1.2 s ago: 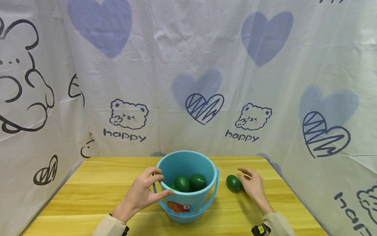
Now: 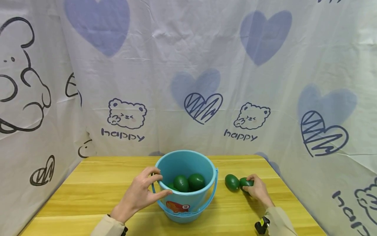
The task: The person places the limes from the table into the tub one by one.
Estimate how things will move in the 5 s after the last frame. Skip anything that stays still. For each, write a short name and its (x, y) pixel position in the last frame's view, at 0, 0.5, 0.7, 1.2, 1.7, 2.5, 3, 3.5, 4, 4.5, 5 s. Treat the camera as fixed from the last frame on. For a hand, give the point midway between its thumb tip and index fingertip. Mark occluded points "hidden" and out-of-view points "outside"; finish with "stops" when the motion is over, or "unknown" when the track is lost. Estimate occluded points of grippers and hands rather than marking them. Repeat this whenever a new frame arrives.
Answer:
green lime: (247, 185) (249, 183) (251, 179) (248, 170) (239, 165) (224, 157) (213, 155) (205, 155) (203, 155) (171, 176) (171, 176)
right hand: (241, 180) (244, 177) (245, 174) (240, 166) (230, 161) (217, 154) (206, 152) (198, 152) (198, 151) (199, 152) (208, 152)

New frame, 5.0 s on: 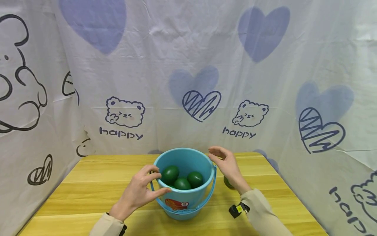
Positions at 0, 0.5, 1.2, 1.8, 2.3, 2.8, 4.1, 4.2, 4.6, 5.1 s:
green lime: (229, 182) (229, 182) (229, 182) (229, 178) (229, 178) (231, 173) (219, 153) (217, 151) (203, 153) (200, 154)
right hand: (206, 150) (217, 155) (226, 167) (223, 173) (224, 174) (224, 170) (214, 150) (211, 149) (198, 150) (194, 151)

